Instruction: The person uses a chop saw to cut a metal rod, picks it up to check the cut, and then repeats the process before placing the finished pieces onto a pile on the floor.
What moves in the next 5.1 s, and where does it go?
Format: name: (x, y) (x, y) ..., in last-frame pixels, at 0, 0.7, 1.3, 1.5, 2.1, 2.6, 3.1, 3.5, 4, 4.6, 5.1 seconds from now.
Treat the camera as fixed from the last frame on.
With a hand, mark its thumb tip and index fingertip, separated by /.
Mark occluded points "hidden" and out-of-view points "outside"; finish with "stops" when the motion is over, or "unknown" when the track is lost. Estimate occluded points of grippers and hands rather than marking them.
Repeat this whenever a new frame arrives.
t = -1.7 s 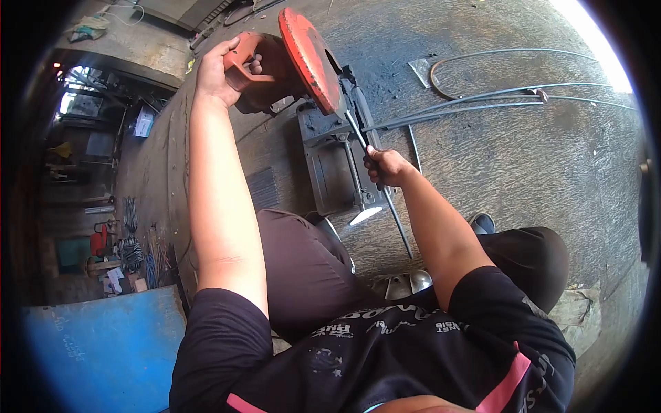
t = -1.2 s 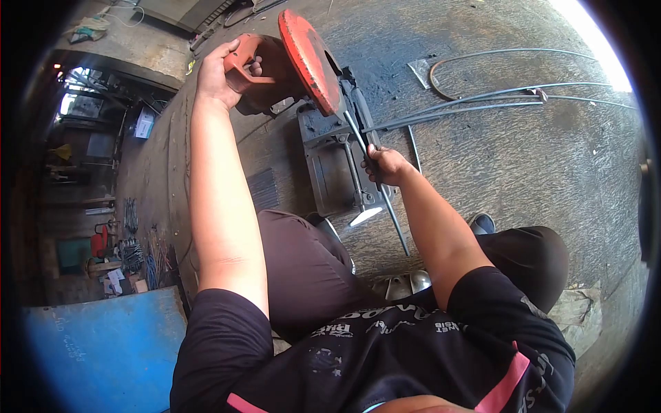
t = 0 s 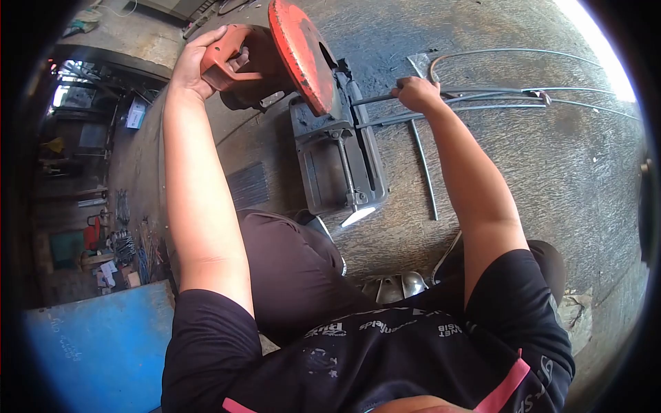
left hand: (222, 27)/(239, 29) (223, 31)/(240, 33) (221, 31)/(238, 31) (221, 32)/(239, 32) (221, 33)/(238, 34) (222, 32)/(239, 33) (223, 32)/(239, 34) (223, 36)/(241, 36) stops
right hand: (394, 93)/(399, 89) (380, 91)/(384, 91) (380, 92)/(383, 92) (380, 92)/(383, 91) (380, 91)/(383, 92) (379, 93)/(384, 94) (380, 93)/(384, 95) (379, 94)/(385, 96) stops

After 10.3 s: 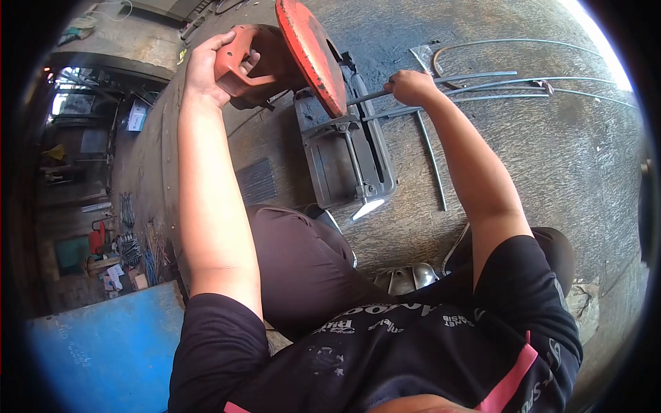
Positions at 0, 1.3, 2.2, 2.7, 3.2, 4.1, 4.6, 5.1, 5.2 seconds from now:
short gray metal rod: (434, 81) (384, 170) (387, 165) (385, 164) (386, 164) (390, 166) stops
right hand: (387, 86)/(393, 89) (372, 139)/(373, 154) (371, 136)/(373, 152) (370, 136)/(372, 148) (367, 140)/(374, 143) (372, 133)/(373, 149) (371, 132)/(373, 147) (369, 136)/(376, 144) (369, 137)/(376, 143)

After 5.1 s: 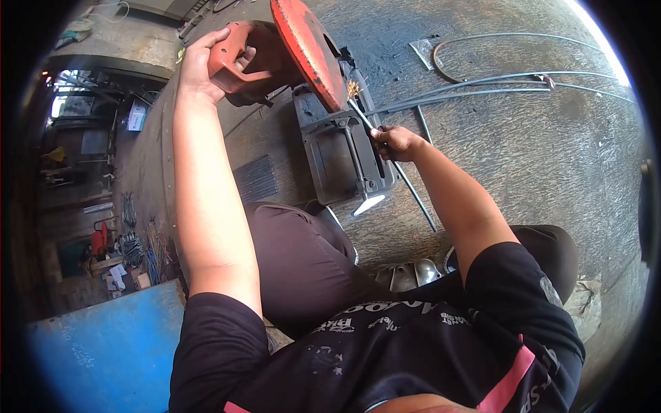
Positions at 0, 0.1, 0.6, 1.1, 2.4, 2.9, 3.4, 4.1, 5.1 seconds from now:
short gray metal rod: (393, 159) (393, 159) (392, 160) (432, 96) (431, 71) stops
right hand: (369, 131)/(376, 139) (368, 132)/(376, 138) (369, 129)/(375, 141) (392, 91)/(403, 103) (380, 81)/(390, 83) stops

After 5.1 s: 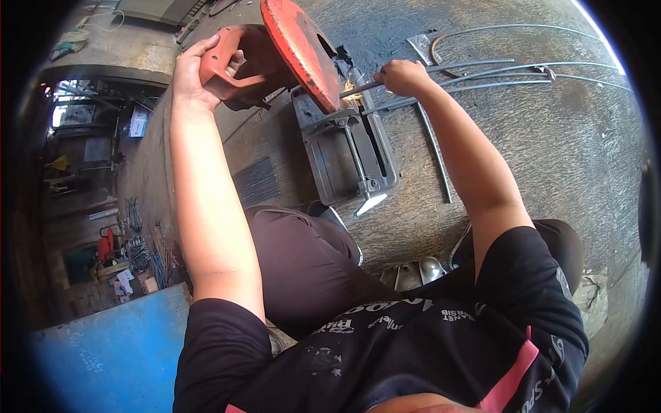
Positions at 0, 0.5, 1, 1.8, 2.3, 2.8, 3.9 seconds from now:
short gray metal rod: (429, 69) (428, 71) (429, 72) (429, 72) (430, 71) (429, 74) (393, 53)
left hand: (213, 38)/(228, 36) (213, 38)/(228, 35) (214, 38)/(229, 34) (214, 38)/(230, 34) (214, 38)/(230, 33) (213, 37)/(231, 33) (185, 37)/(169, 33)
right hand: (377, 78)/(386, 80) (376, 78)/(386, 80) (376, 78)/(385, 80) (376, 82)/(387, 83) (377, 81)/(387, 82) (377, 81)/(386, 82) outside/(368, 33)

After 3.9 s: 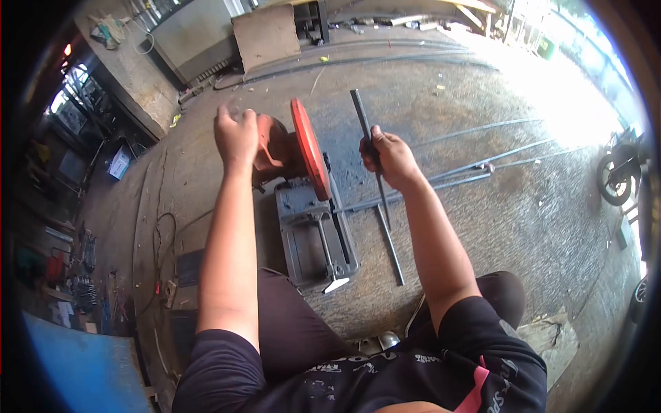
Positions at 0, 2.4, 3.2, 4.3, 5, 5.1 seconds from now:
short gray metal rod: (376, 163) (414, 85) (276, 120) (108, 277) (175, 239) (186, 237)
left hand: (248, 110)/(235, 99) (108, 176)/(141, 125) (89, 191)/(117, 104) (91, 282)/(98, 276) (161, 236)/(163, 239) (175, 233)/(175, 237)
right hand: (374, 127)/(364, 149) (479, 93)/(454, 92) (338, 119)/(331, 113) (120, 278)/(125, 261) (192, 235)/(194, 233) (200, 235)/(202, 233)

